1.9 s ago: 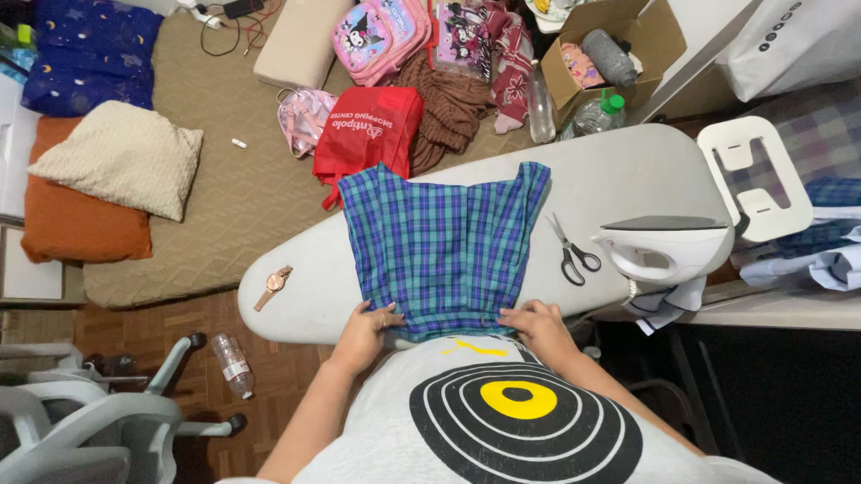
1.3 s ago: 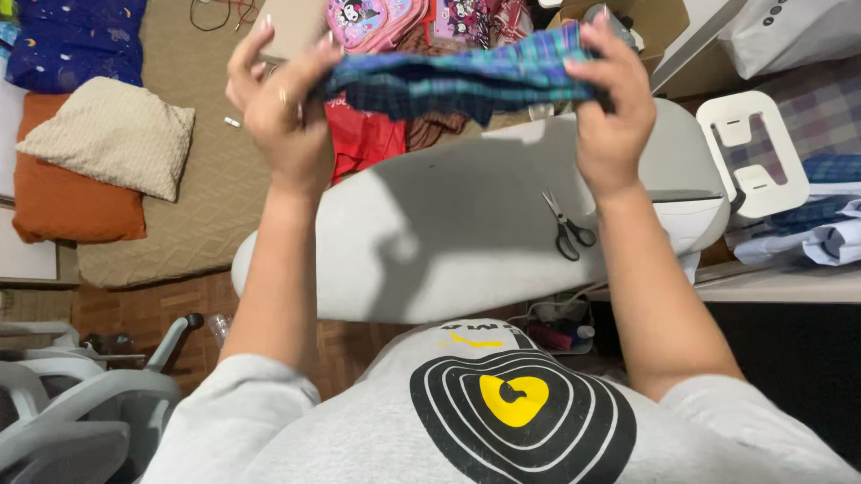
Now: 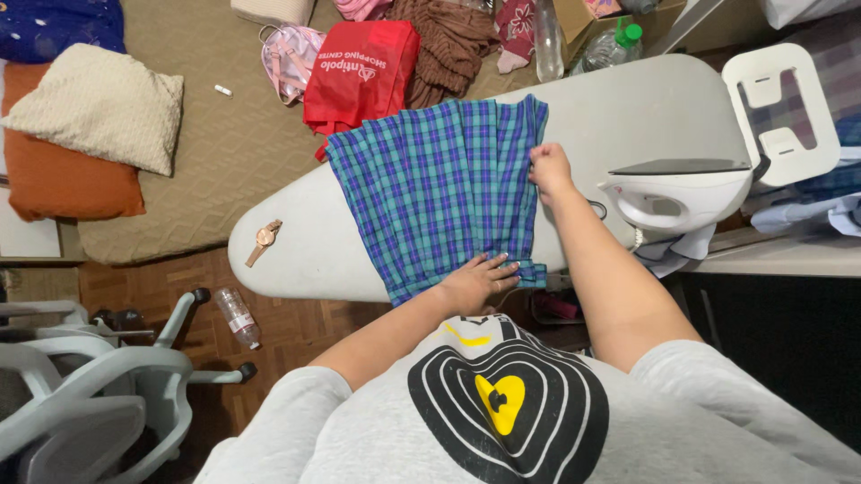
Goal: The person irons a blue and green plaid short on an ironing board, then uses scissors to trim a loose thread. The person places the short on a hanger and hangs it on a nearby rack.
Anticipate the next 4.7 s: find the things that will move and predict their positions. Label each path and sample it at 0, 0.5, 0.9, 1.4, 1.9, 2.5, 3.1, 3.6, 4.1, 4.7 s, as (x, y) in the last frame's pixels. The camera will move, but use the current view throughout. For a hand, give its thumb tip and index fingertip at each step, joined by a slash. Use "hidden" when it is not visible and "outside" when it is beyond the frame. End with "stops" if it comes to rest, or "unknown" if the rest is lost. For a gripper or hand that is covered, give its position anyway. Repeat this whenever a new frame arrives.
blue and green plaid pleated skirt: (441, 199) (448, 188) (437, 202) (434, 192) (423, 211) stops
white clothes iron: (675, 195) (675, 195) (675, 195) (675, 195) (671, 209) (523, 263) (525, 241) (526, 216) (529, 185) (535, 175)
left hand: (494, 311)/(519, 277) (509, 298)/(528, 255) (500, 300)/(519, 279) (516, 247)/(532, 228) (480, 274)/(499, 265) (464, 299)/(480, 287) (465, 310)/(496, 291) stops
right hand: (527, 145)/(531, 143) (529, 127)/(541, 133) (533, 123)/(538, 135) (525, 138)/(542, 124) (639, 246)/(678, 228) (515, 247)/(536, 248) (520, 220)/(521, 194) (523, 189)/(528, 164) (530, 157)/(536, 134) (537, 144)/(543, 123)

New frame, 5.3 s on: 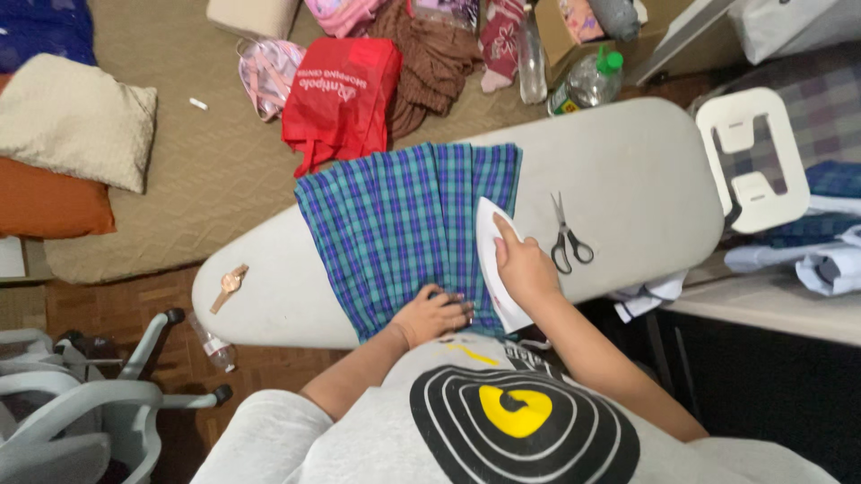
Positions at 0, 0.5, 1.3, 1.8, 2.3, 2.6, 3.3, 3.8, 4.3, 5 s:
white clothes iron: (504, 263) (505, 261) (513, 248) (511, 273) (520, 253) (521, 234) (480, 279) (479, 249) (468, 192) (430, 240)
left hand: (454, 334)/(471, 318) (451, 325)/(471, 314) (451, 322)/(469, 312) (451, 324)/(470, 314) (451, 340)/(468, 323) (450, 338)/(467, 320) (438, 344)/(455, 322) (436, 338)/(453, 317) (437, 338)/(452, 314) (419, 341)/(430, 317)
right hand: (496, 242)/(494, 216) (497, 243)/(498, 218) (504, 227)/(512, 206) (504, 258)/(511, 236) (518, 222)/(527, 203) (521, 203)/(531, 187) (469, 259)/(470, 235) (469, 221)/(474, 198) (464, 153)/(474, 135) (417, 223)/(436, 210)

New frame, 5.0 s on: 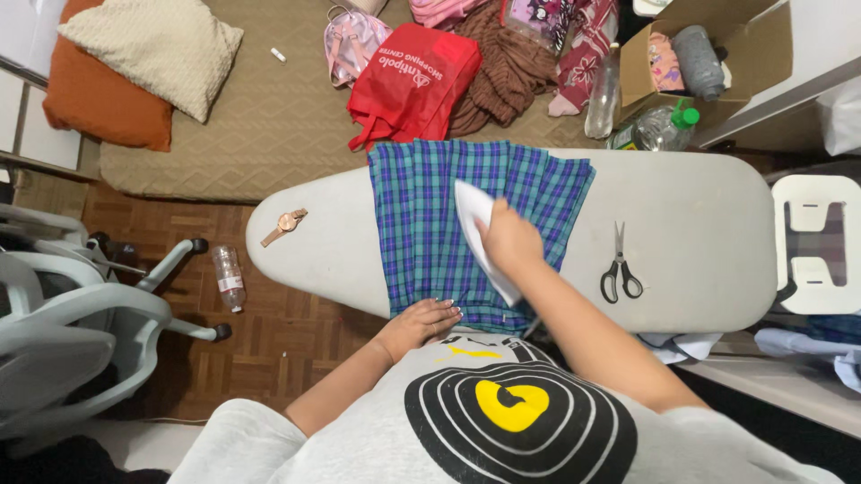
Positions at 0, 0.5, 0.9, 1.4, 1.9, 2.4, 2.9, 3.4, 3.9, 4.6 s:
white clothes iron: (488, 241) (528, 286) (553, 302) (507, 296) (464, 290) (477, 283) (517, 280) (486, 250) (568, 244) (588, 255)
left hand: (443, 336)/(460, 316) (437, 333)/(461, 317) (422, 314)/(411, 295) (391, 299)/(378, 308) (392, 308)/(383, 308) (395, 309)/(385, 309) (393, 309)/(384, 311) (397, 309)/(383, 309) (409, 303)/(446, 282) (443, 329)/(469, 271)
right hand: (477, 221)/(499, 213) (520, 273)/(540, 264) (534, 318)/(549, 289) (479, 305)/(493, 285) (433, 298)/(452, 282) (444, 286)/(464, 273) (492, 278)/(505, 259) (460, 250)/(476, 232) (567, 207)/(593, 215) (595, 221)/(616, 231)

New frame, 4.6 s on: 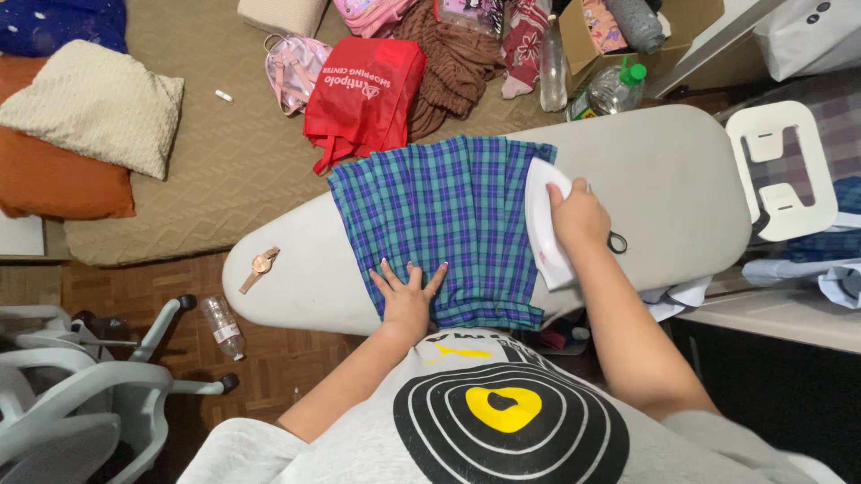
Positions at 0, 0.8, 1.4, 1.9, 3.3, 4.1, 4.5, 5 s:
white clothes iron: (553, 222) (562, 232) (479, 244) (498, 179) (451, 197) (479, 269) (444, 252) (420, 212)
left hand: (432, 326)/(443, 263) (429, 321)/(441, 261) (454, 325)/(465, 284) (447, 335)/(470, 298) (397, 337)/(405, 318) (367, 290)/(358, 305) (385, 300)/(371, 278) (386, 315)/(413, 287)
right hand: (551, 187)/(575, 192) (560, 193)/(588, 197) (462, 229)/(472, 195) (488, 153)/(510, 133) (430, 183)/(436, 148) (455, 278)/(452, 246) (417, 252)/(417, 224) (387, 194)/(396, 164)

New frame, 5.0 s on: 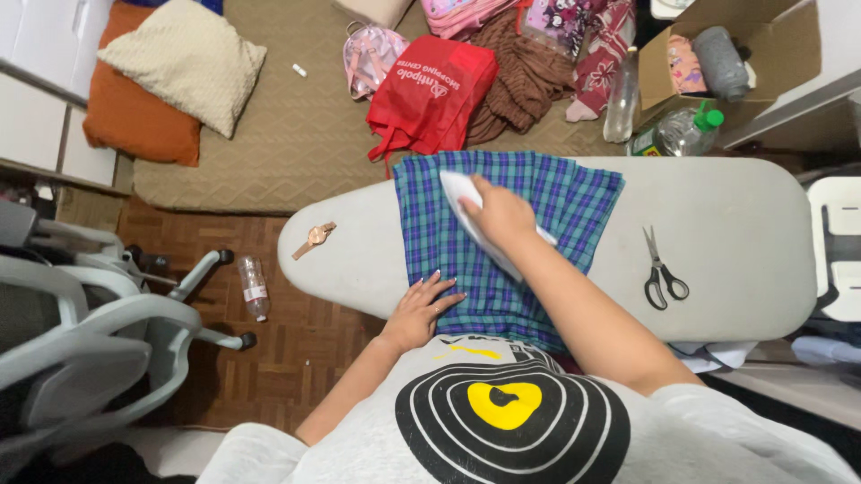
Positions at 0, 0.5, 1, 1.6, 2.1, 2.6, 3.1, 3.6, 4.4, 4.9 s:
white clothes iron: (490, 225) (522, 272) (615, 234) (610, 292) (629, 255) (617, 328) (540, 304) (480, 274) (577, 317) (589, 287)
left hand: (429, 316)/(462, 295) (435, 310)/(448, 294) (431, 312)/(442, 298) (508, 330)/(531, 302) (508, 329)/(530, 303) (453, 346)/(458, 317) (426, 334)/(428, 325) (431, 333)/(432, 324) (425, 334)/(425, 329) (422, 336)/(423, 332)
right hand: (462, 200)/(475, 173) (497, 258)/(505, 230) (612, 199)/(637, 183) (616, 262)/(643, 253) (636, 223)/(664, 213) (601, 330)/(617, 295) (519, 319)/(513, 282) (454, 276)/(458, 243) (565, 300)/(587, 275) (578, 264)/(599, 242)

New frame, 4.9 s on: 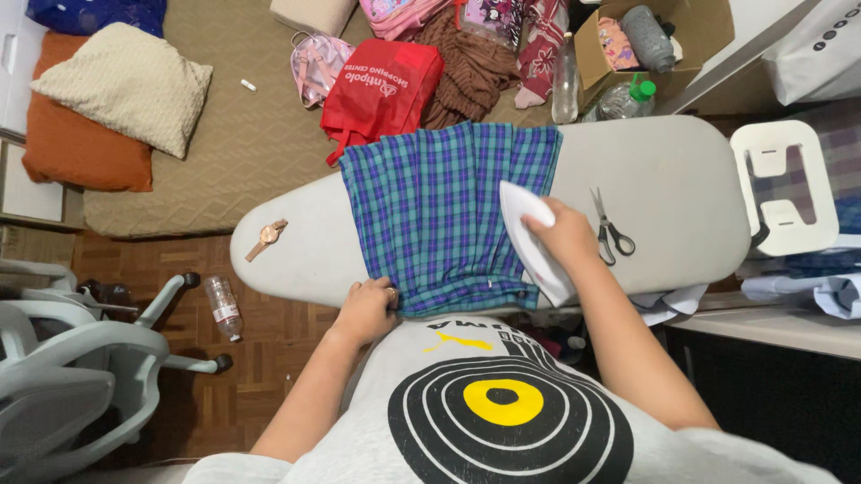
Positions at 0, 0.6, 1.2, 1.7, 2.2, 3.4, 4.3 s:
blue and green plaid pleated skirt: (452, 218) (452, 218) (452, 218) (442, 215) stops
white clothes iron: (538, 241) (673, 213) (687, 203) stops
left hand: (389, 316)/(390, 312) (477, 320)/(483, 284) (482, 310)/(487, 297) (526, 265)/(517, 249) (511, 250)/(505, 246) (509, 251)/(507, 241) (508, 268)/(504, 234)
right hand: (523, 220)/(540, 198) (675, 232)/(713, 207) (646, 274)/(677, 260) (514, 209)/(525, 216) (517, 219)/(526, 225) (514, 235)/(516, 242) (544, 239)/(547, 228)

